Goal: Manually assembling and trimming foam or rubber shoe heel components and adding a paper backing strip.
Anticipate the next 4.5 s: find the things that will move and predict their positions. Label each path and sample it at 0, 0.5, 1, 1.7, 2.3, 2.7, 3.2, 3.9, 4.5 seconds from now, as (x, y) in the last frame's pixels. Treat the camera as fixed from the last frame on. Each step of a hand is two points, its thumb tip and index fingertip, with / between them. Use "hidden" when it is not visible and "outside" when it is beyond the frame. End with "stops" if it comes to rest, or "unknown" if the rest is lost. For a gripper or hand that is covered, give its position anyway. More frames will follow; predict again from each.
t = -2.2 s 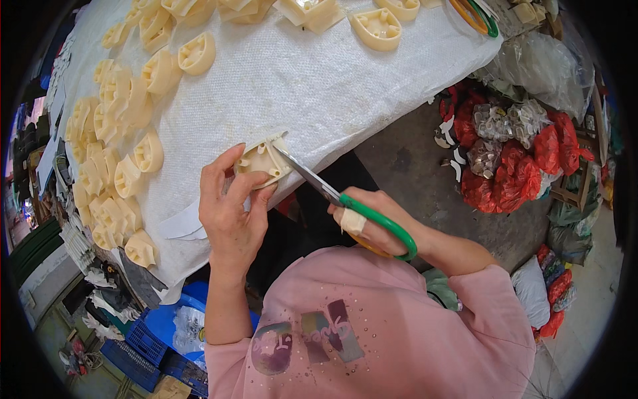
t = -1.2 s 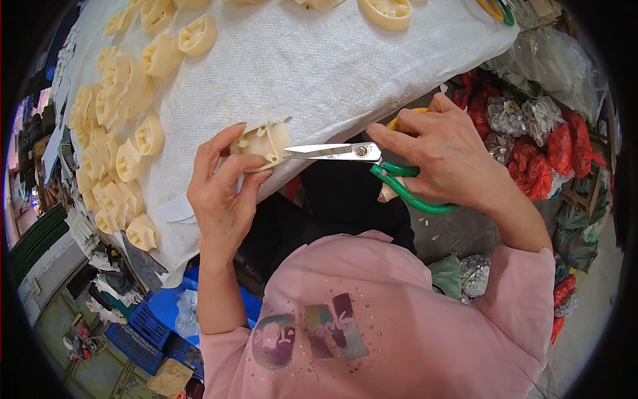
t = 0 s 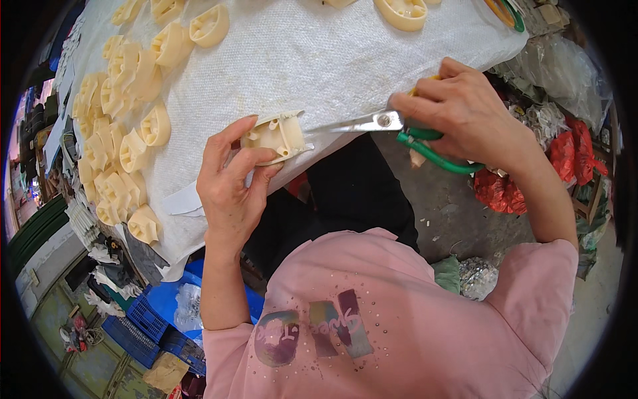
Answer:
green and yellow handled scissors: (396, 123) (456, 99) (429, 116) (391, 55) (364, 78) (420, 2) (264, 74) (237, 97) (237, 97)
cream shoe heel with wrapped edge: (277, 138) (280, 134) (276, 133) (273, 130) (266, 136) (264, 134) (167, 250) hidden hidden
left hand: (271, 165)/(268, 154) (272, 162)/(272, 151) (266, 161)/(265, 149) (267, 161)/(263, 148) (269, 164)/(264, 150) (266, 168)/(256, 154) (177, 257)/(172, 257) (184, 278)/(175, 279) (209, 226)/(201, 227)
right hand: (417, 142)/(409, 109) (465, 143)/(408, 65) (378, 144)/(364, 63) (351, 79)/(346, 14) (323, 97)/(324, 38) (382, 22)/outside (309, 91)/(288, 65) (215, 195)/(209, 191) (212, 183)/(204, 185)

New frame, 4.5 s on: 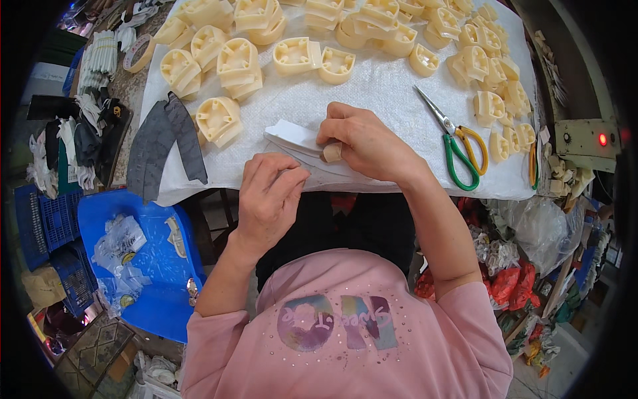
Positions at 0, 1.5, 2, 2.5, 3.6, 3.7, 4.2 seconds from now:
left hand: (296, 178)/(301, 173) (299, 173)/(312, 153) (296, 173)/(311, 154) (291, 172)/(301, 151) (296, 177)/(309, 159) (295, 177)/(309, 160) (304, 177)/(314, 157)
right hand: (334, 148)/(326, 143) (343, 150)/(328, 147) (337, 153)/(331, 147) (328, 153)/(328, 148) (330, 159)/(330, 153) stops

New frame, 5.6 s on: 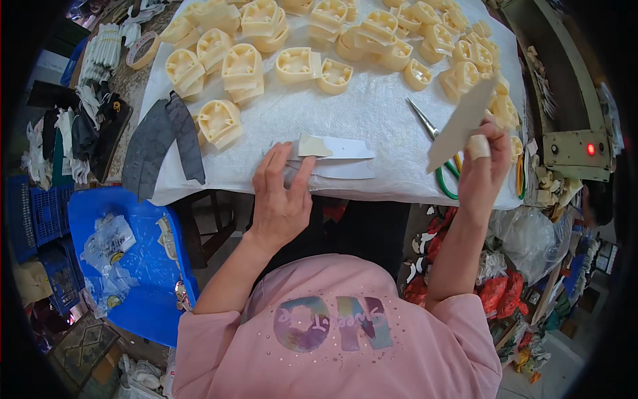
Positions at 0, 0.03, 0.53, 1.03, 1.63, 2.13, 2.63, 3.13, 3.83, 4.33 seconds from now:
cream shoe heel: (297, 64) (297, 64) (297, 64) (297, 64) (325, 46) (390, 118) (376, 172) (375, 174) (360, 156) (367, 159)
curved white backing strip: (462, 124) (455, 120) (394, 133) (307, 145) (277, 138) (299, 138) (325, 144) (334, 146) (339, 147) (352, 160)
left hand: (299, 185)/(314, 157) (299, 184)/(314, 154) (296, 169)/(301, 160) (286, 132)/(323, 122) (261, 130)/(293, 115) (283, 131)/(313, 116) (322, 142)/(353, 125) (324, 149)/(359, 128) (318, 155)/(324, 141) (337, 160)/(340, 147)
right hand: (473, 133)/(476, 128) (468, 134)/(472, 129) (403, 153)/(416, 144) (353, 105)/(352, 75) (335, 82)/(333, 49) (403, 133)/(398, 98) (378, 170)/(402, 158) (381, 174)/(400, 162) (383, 178)/(378, 152) (380, 182)/(374, 161)

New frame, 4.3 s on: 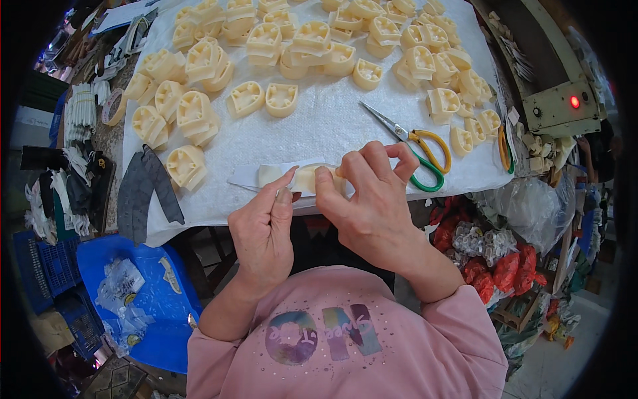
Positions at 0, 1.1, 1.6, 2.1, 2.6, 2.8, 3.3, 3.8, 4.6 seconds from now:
cream shoe heel: (314, 182) (317, 206) (295, 192) (330, 204) (330, 198) (346, 213) (336, 204) (346, 204) (337, 212)
curved white backing strip: (301, 186) (318, 212) (306, 210) (343, 189) (334, 194) (347, 204) (336, 208) (344, 208) (319, 205)
left hand: (284, 191)/(291, 174) (323, 212)/(310, 211) (291, 214)/(286, 212) (318, 226)/(322, 222) (313, 213)/(319, 209) (328, 221)/(324, 225) (321, 204)/(312, 196) (338, 205)/(329, 195) (323, 201)/(332, 163)
right hand: (336, 200)/(319, 183) (332, 217)/(320, 200) (341, 232)/(337, 209) (369, 199)/(353, 189) (359, 206)/(344, 180) (356, 212)/(338, 173) (349, 196)/(337, 177) (345, 187)/(349, 185) (332, 235)/(348, 163)

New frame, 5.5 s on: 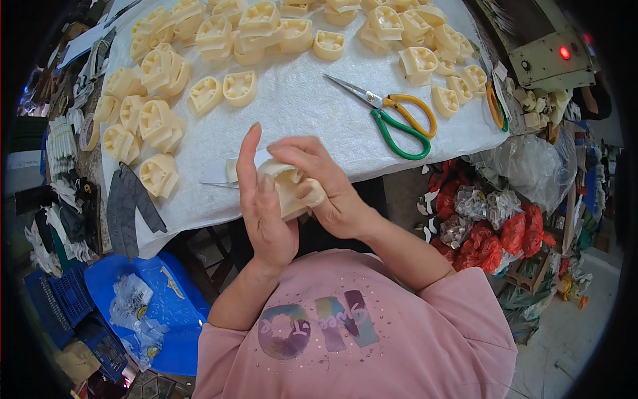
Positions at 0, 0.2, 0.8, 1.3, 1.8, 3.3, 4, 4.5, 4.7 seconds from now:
green and yellow handled scissors: (379, 103) (379, 103) (379, 103) (379, 103) (379, 103) (378, 105) (349, 224) stops
cream shoe heel: (286, 190) (280, 188) (296, 195) (296, 180) (304, 187) (262, 177) (256, 184) (258, 185) (261, 186)
curved white backing strip: (279, 174) (272, 166) (284, 186) (296, 180) (304, 187) (256, 195) (249, 204) (251, 206) (254, 207)
left hand: (258, 176)/(252, 129) (258, 183)/(255, 135) (293, 207)/(278, 146) (312, 206)/(280, 152) (308, 203)/(293, 163) (252, 206)/(248, 132) (272, 218)/(247, 150) (278, 220)/(246, 155) (282, 216)/(253, 160)
right hand: (291, 190)/(268, 174) (300, 190)/(275, 158) (297, 175)/(284, 169) (318, 175)/(309, 151) (312, 158)/(310, 152) (411, 141)/(400, 104) (360, 264)/(339, 220) (361, 256)/(337, 230) (357, 255)/(337, 230)

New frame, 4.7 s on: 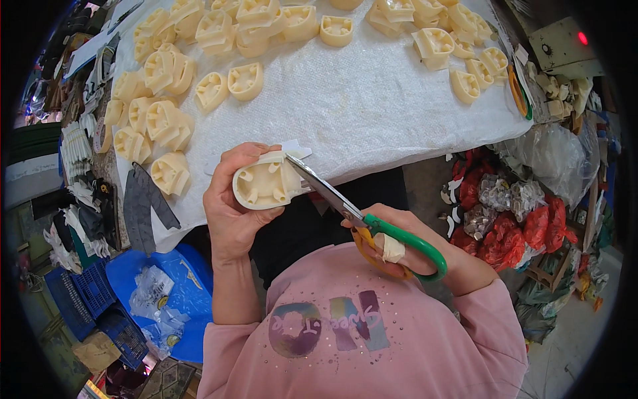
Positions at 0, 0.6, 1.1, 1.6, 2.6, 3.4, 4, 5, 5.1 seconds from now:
green and yellow handled scissors: (361, 219) (385, 215) (394, 205) (391, 198) (433, 112) (453, 111) (443, 76) (398, 97) (396, 98)
cream shoe heel: (267, 182) (249, 175) (272, 180) (282, 185) (305, 159) (350, 130) (351, 131) (313, 160) (300, 167)
curved white backing strip: (260, 203) (244, 195) (262, 198) (272, 202) (298, 178) (345, 144) (346, 144) (308, 180) (296, 189)
left hand: (289, 211)/(258, 155) (255, 210)/(237, 135) (274, 211)/(264, 132) (285, 218)/(278, 139) (312, 186)/(293, 132) (332, 151)/(346, 109) (334, 152)/(342, 110) (323, 191)/(297, 135) (313, 199)/(284, 143)
right hand: (368, 252)/(349, 224) (383, 244)/(371, 211) (412, 241)/(398, 183) (415, 216)/(409, 185) (448, 154)/(447, 107) (437, 135)/(437, 93) (430, 92)/(431, 59) (413, 125)/(411, 93) (412, 124)/(409, 98)

